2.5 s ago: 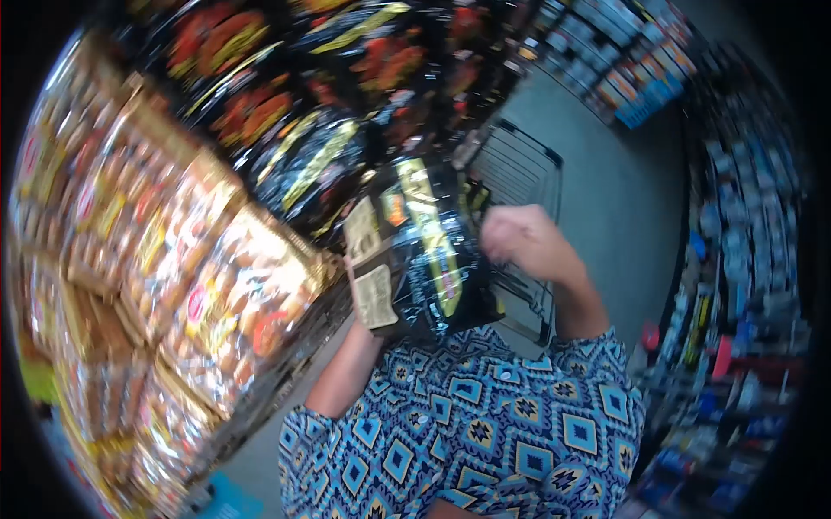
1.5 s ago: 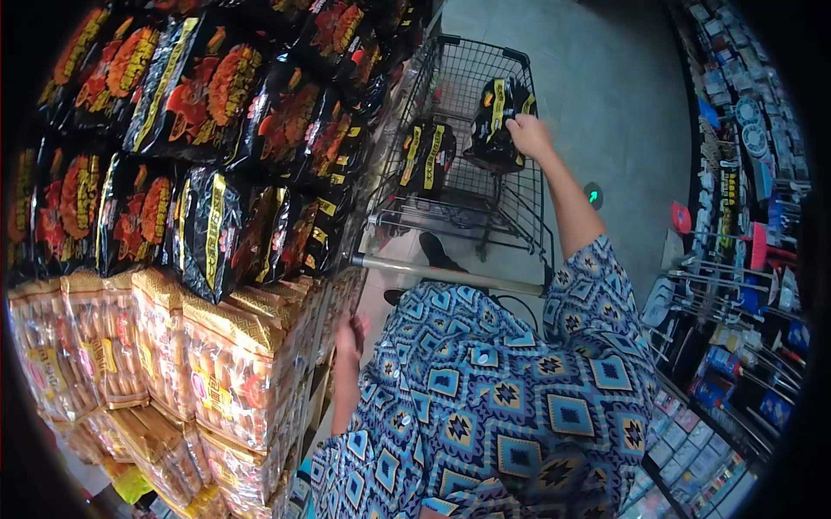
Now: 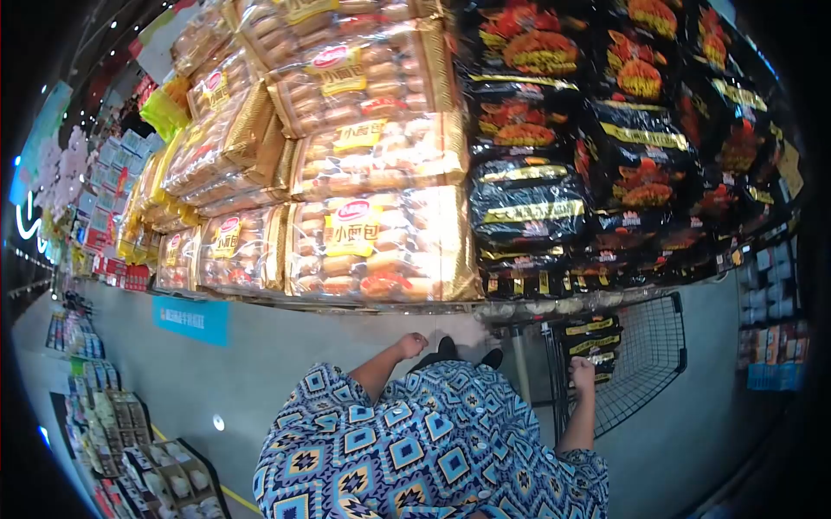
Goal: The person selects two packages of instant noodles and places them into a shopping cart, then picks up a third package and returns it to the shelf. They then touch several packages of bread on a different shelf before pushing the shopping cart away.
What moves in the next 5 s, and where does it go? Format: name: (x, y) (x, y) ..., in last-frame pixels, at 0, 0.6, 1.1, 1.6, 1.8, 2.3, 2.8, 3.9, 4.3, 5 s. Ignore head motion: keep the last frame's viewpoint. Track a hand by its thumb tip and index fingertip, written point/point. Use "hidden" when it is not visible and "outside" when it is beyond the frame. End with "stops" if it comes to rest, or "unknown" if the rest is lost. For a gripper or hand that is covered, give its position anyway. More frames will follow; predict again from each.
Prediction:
black instant noodle multipack: (639, 162) (639, 162) (639, 162) (639, 162) (633, 157) (652, 155) (581, 330) (555, 332) (542, 330) (637, 369)
left hand: (428, 342)/(427, 344) (410, 341)/(409, 343) (425, 334)/(425, 336) (409, 352)/(410, 354) (406, 358)/(407, 362) (468, 333)/(475, 337) (555, 334)/(587, 345) (499, 311)/(534, 320) (496, 311)/(532, 320) (556, 341)/(564, 338)
right hand: (572, 360)/(569, 362) (563, 354)/(569, 349) (664, 252)/(668, 241) (650, 123)/(641, 99) (647, 128)/(643, 113) (705, 131)/(704, 124) (643, 352)/(633, 340) (605, 363)/(599, 350) (590, 381)/(592, 378) (673, 407)/(655, 417)

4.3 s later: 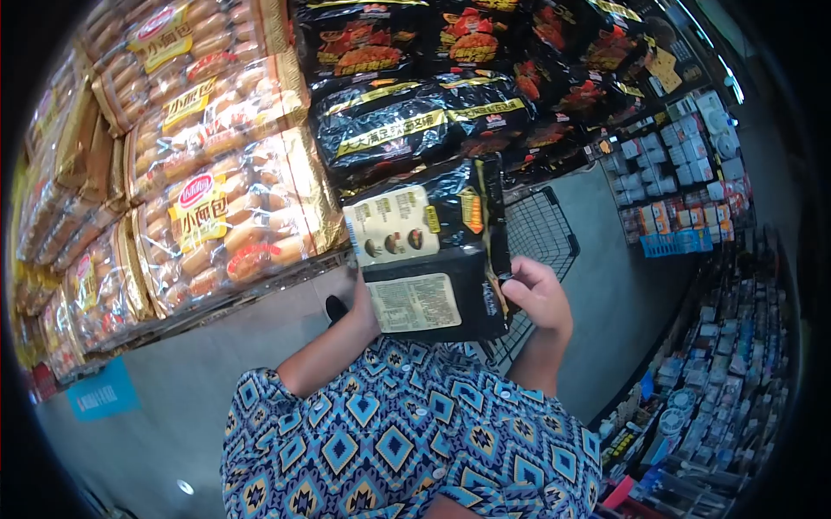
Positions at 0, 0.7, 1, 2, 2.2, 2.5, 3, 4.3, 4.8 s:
black instant noodle multipack: (428, 253) (543, 261) (553, 278) (476, 281) stops
black wire shopping cart: (522, 259) (522, 259) (522, 259) (522, 259) (535, 277) (530, 276) (513, 260) (411, 314) (366, 315)
left hand: (372, 249)/(415, 245) (449, 258)/(455, 254) (388, 263)/(393, 268) (324, 306)/(323, 309) (324, 309)/(323, 312) (314, 314)/(314, 316) (309, 322)/(309, 324) (279, 410)/(284, 409) (266, 466)/(271, 465)
right hand: (506, 285)/(504, 282) (601, 286)/(585, 300) (560, 273)/(554, 282) (482, 275)/(484, 281) (452, 274)/(453, 276) (451, 277)/(458, 274) (441, 267)/(451, 271) (378, 291)/(385, 292) (352, 306)/(369, 302)

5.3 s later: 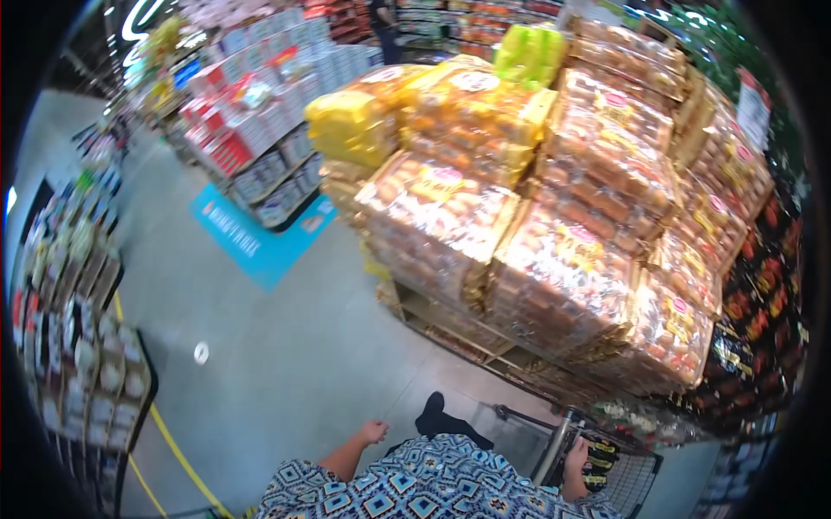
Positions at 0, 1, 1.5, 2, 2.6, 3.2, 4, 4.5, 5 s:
black wire shopping cart: (597, 467) (559, 438) (521, 412) (527, 434) (539, 454) (534, 456) (540, 458) (539, 441) (539, 441)
left hand: (388, 424)/(388, 429) (399, 316)/(396, 318) (388, 315)/(380, 319) (413, 322)/(413, 325) (428, 330)/(424, 334) (422, 336)/(419, 338) (429, 339)/(425, 340) (412, 334)/(407, 336) (403, 331)/(400, 334)
right hand: (580, 437)/(578, 440) (540, 392)/(544, 399) (498, 369)/(502, 382) (480, 403)/(490, 412) (489, 424)/(498, 435) (487, 419)/(497, 427) (488, 416)/(502, 425) (561, 349)/(585, 349) (490, 248)/(510, 234)

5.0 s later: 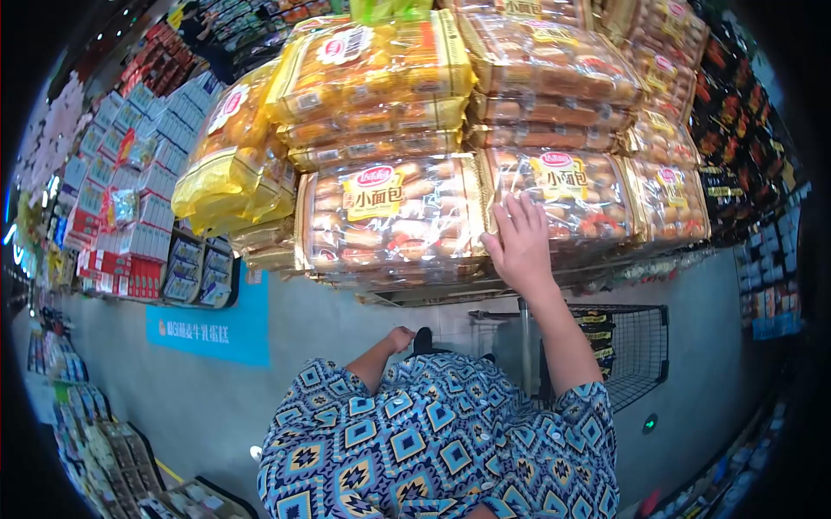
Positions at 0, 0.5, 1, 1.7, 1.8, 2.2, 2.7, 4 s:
left hand: (416, 333)/(414, 336) (424, 317)/(426, 319) (461, 281)/(475, 283) (430, 266)/(449, 273) (430, 267)/(449, 270) (431, 268)/(449, 265) (425, 265)/(447, 268) (436, 293)/(443, 294)
right hand: (490, 236)/(502, 208) (529, 219)/(542, 196) (458, 261)/(459, 229) (433, 257)/(433, 221) (432, 262)/(432, 222) (460, 226)/(463, 211) (438, 254)/(441, 215) (491, 341)/(495, 334)

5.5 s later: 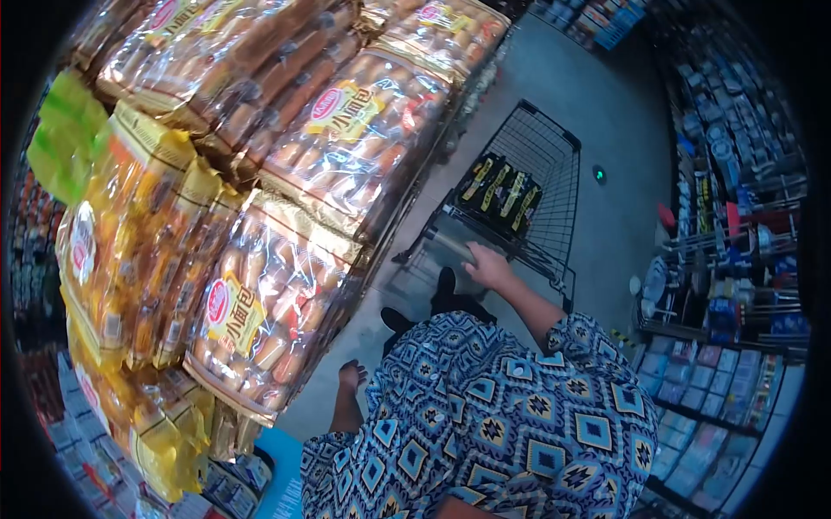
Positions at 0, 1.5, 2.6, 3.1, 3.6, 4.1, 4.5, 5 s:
black wire shopping cart: (515, 195) (592, 120) (568, 90) (582, 74) (579, 65) (571, 62) (572, 70) (571, 75)
left hand: (355, 359)/(359, 359) (438, 261)/(437, 267) (454, 205)/(453, 211) (496, 149)/(493, 156) (480, 173)/(478, 181) (479, 143)/(480, 146) (465, 174)/(462, 180) (493, 125)/(492, 130)
right hand: (464, 263)/(467, 246) (559, 179)/(560, 177) (577, 148)/(581, 148) (569, 115)/(569, 116) (554, 89)/(556, 90) (550, 86)/(555, 93) (548, 95)/(552, 103) (561, 105)/(570, 114)

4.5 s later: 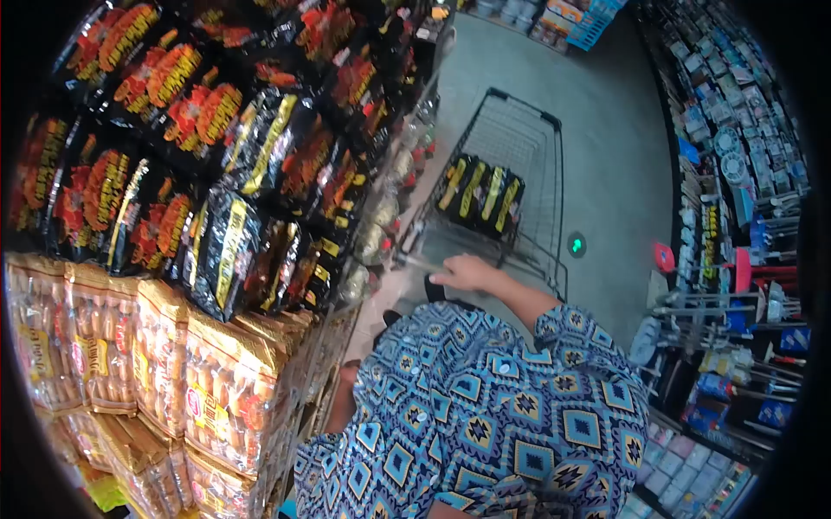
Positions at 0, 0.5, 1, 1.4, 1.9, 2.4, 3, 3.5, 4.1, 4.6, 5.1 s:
black instant noodle multipack: (510, 205) (510, 205) (513, 189) (510, 196) (535, 157) (369, 303) (392, 279) (366, 237) (239, 124) (230, 119) (230, 119)
left hand: (357, 354)/(358, 355) (364, 324)/(367, 325) (376, 346)/(377, 349) (374, 329)/(377, 328) (354, 302)/(360, 299) (349, 288)/(383, 276) (355, 274)/(386, 263) (349, 300)/(369, 283) (350, 373)/(357, 374) (349, 365)/(353, 364) (360, 383)/(359, 383)
right hand: (435, 282)/(452, 274) (490, 223)/(512, 222) (488, 214)/(490, 228) (506, 203)/(506, 207) (543, 154)/(535, 158) (465, 295)/(453, 291) (443, 255)/(433, 263) (404, 216)/(384, 212) (202, 86)/(208, 103) (216, 237)/(204, 207) (235, 196)/(237, 182)

